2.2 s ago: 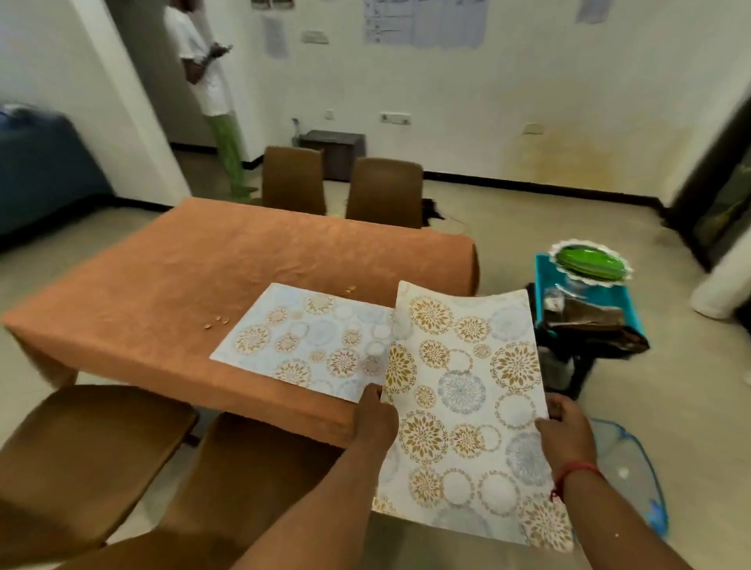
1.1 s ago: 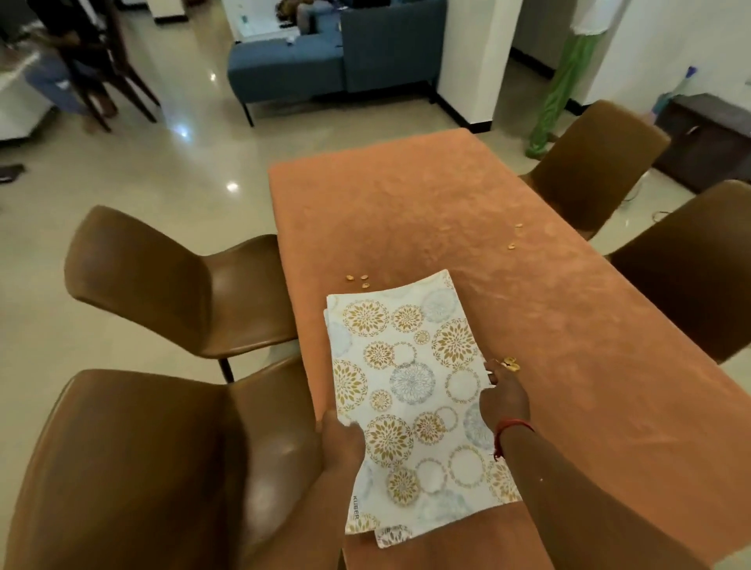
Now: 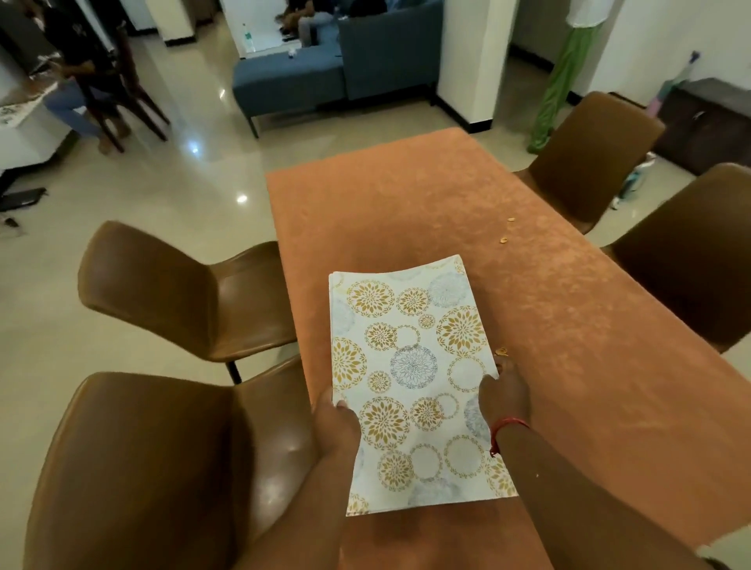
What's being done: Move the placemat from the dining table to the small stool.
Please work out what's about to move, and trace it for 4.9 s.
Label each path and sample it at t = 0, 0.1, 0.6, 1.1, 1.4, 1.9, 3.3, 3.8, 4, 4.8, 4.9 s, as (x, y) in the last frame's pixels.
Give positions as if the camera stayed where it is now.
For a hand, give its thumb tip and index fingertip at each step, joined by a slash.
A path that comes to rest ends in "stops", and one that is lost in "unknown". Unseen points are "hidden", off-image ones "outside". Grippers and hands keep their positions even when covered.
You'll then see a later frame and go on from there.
white placemat with gold and grey circles: (415, 388) (420, 377) (508, 535) hidden hidden hidden outside outside outside outside outside
left hand: (336, 402)/(347, 390) (340, 387)/(348, 371) (417, 451)/(434, 432) outside unknown
right hand: (493, 379)/(490, 355) (502, 384)/(500, 364) outside unknown

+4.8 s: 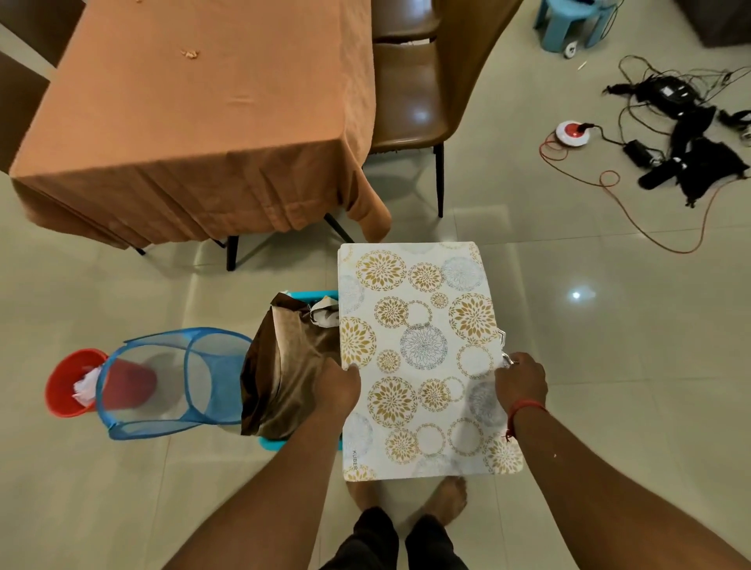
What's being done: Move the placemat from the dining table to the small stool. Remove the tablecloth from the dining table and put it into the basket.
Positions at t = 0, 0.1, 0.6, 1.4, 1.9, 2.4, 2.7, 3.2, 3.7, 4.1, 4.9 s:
white placemat with gold and grey circles: (425, 358) (422, 359) (421, 343) (421, 343) hidden hidden hidden hidden hidden hidden hidden
left hand: (352, 363)/(340, 366) (355, 352)/(336, 343) (496, 284)/(469, 254) (667, 152)/(613, 127) outside outside/(340, 10) outside/(275, 23) (248, 69)/(240, 103) (228, 71)/(210, 89) (223, 60)/(203, 74) (220, 58)/(196, 65)
right hand: (503, 371)/(509, 357) (505, 368)/(514, 354) (602, 304)/(619, 285) (687, 151)/(691, 110) outside outside outside outside outside (246, 18)/(231, 16) (224, 14)/(220, 15)

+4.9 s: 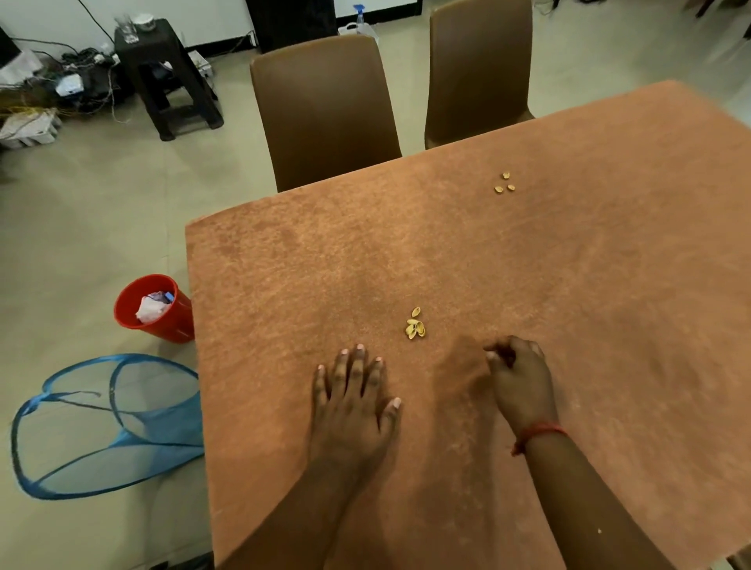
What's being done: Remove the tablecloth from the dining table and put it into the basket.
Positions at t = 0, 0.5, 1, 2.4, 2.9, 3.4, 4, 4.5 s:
small pile of yellow nut shells: (415, 326) hidden hidden (487, 432) hidden hidden hidden hidden
left hand: (392, 398)/(375, 358) (392, 401)/(375, 359) (393, 402)/(379, 364) (444, 415)/(443, 403) outside unknown
right hand: (493, 354)/(487, 348) (395, 324)/(396, 310) (393, 330)/(400, 330) (485, 417)/(491, 429) outside unknown

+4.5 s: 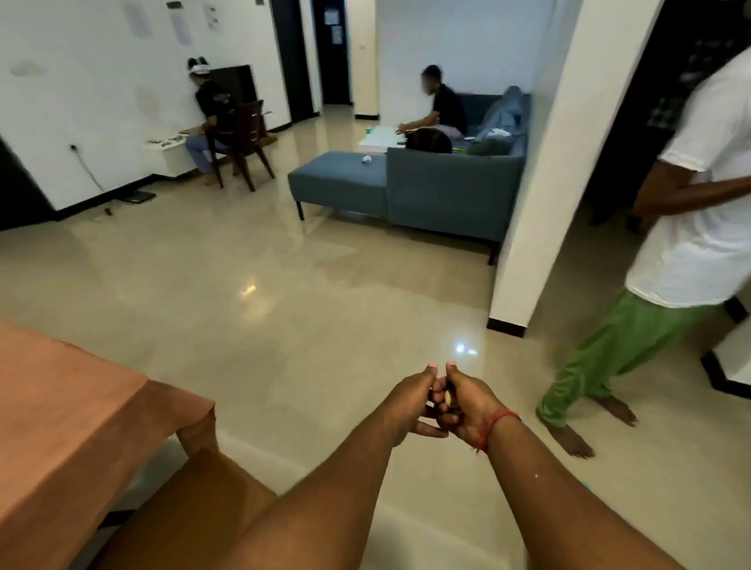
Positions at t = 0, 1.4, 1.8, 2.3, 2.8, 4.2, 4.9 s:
small pile of yellow nut shells: (447, 398) (147, 217) (12, 237) outside hidden outside hidden
left hand: (438, 364)/(449, 397) (106, 230)/(114, 237) outside outside outside outside outside
right hand: (450, 365)/(438, 393) (132, 206)/(135, 220) outside/(1, 242) outside outside outside outside

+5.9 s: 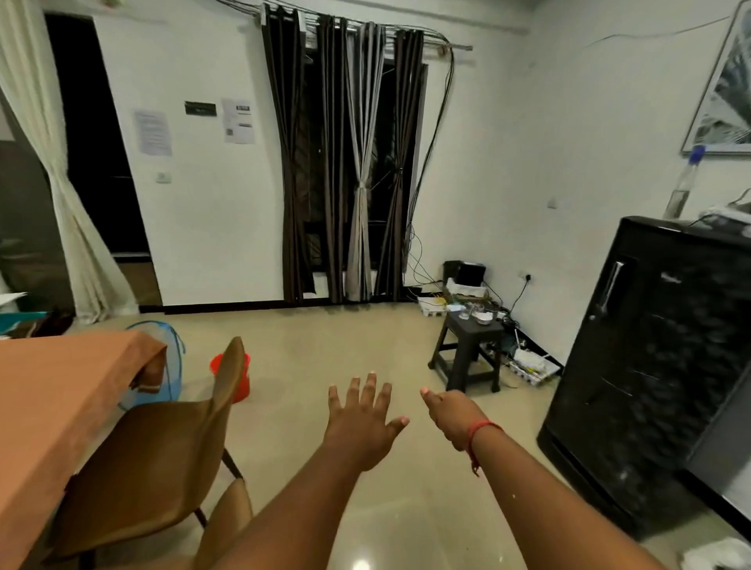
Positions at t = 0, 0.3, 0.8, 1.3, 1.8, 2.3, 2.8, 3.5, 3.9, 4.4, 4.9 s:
left hand: (405, 414)/(387, 378) (417, 363)/(400, 338) (370, 292)/(356, 285) (291, 284)/(276, 280) (231, 288)/(217, 287) (217, 320)/(204, 322) (215, 342)/(203, 347) (215, 293)/(203, 301) (211, 249)/(197, 250) (184, 237)/(168, 237) (120, 240)/(101, 245)
right hand: (424, 386)/(430, 417) (426, 347)/(435, 372) (379, 285)/(386, 299) (304, 273)/(311, 278) (250, 285)/(249, 283) (231, 330)/(231, 334) (227, 355)/(226, 358) (229, 307)/(227, 308) (211, 252)/(206, 248) (192, 228)/(183, 229) (125, 237)/(113, 235)

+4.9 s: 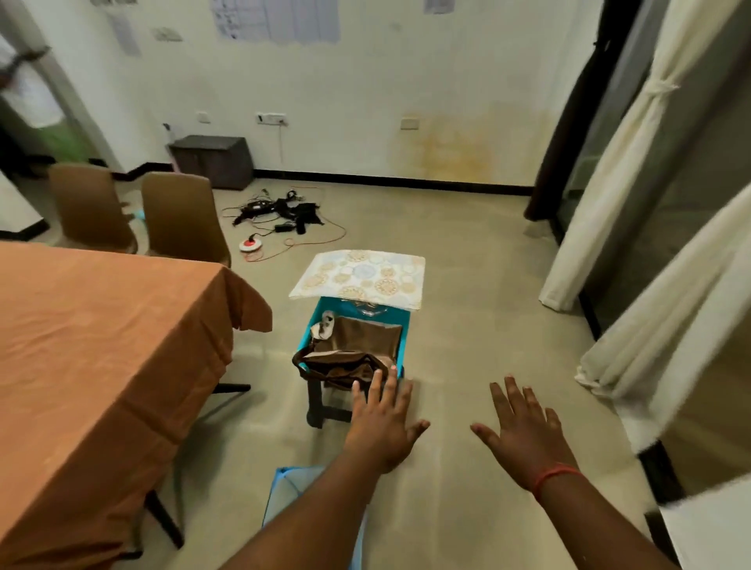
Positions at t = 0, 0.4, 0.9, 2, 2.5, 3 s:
orange tablecloth: (94, 364) (94, 364) (94, 364) (94, 364) (10, 321) (17, 315)
left hand: (429, 417)/(411, 376) (373, 351)/(345, 335) (293, 351)/(266, 364) (45, 445)/outside (67, 396)/(32, 433) (69, 345)/(72, 361)
right hand: (477, 422)/(498, 382) (410, 334)/(408, 308) (319, 327)/(311, 311) (157, 295)/(168, 278) (131, 320)/(125, 301) (102, 354)/(85, 361)

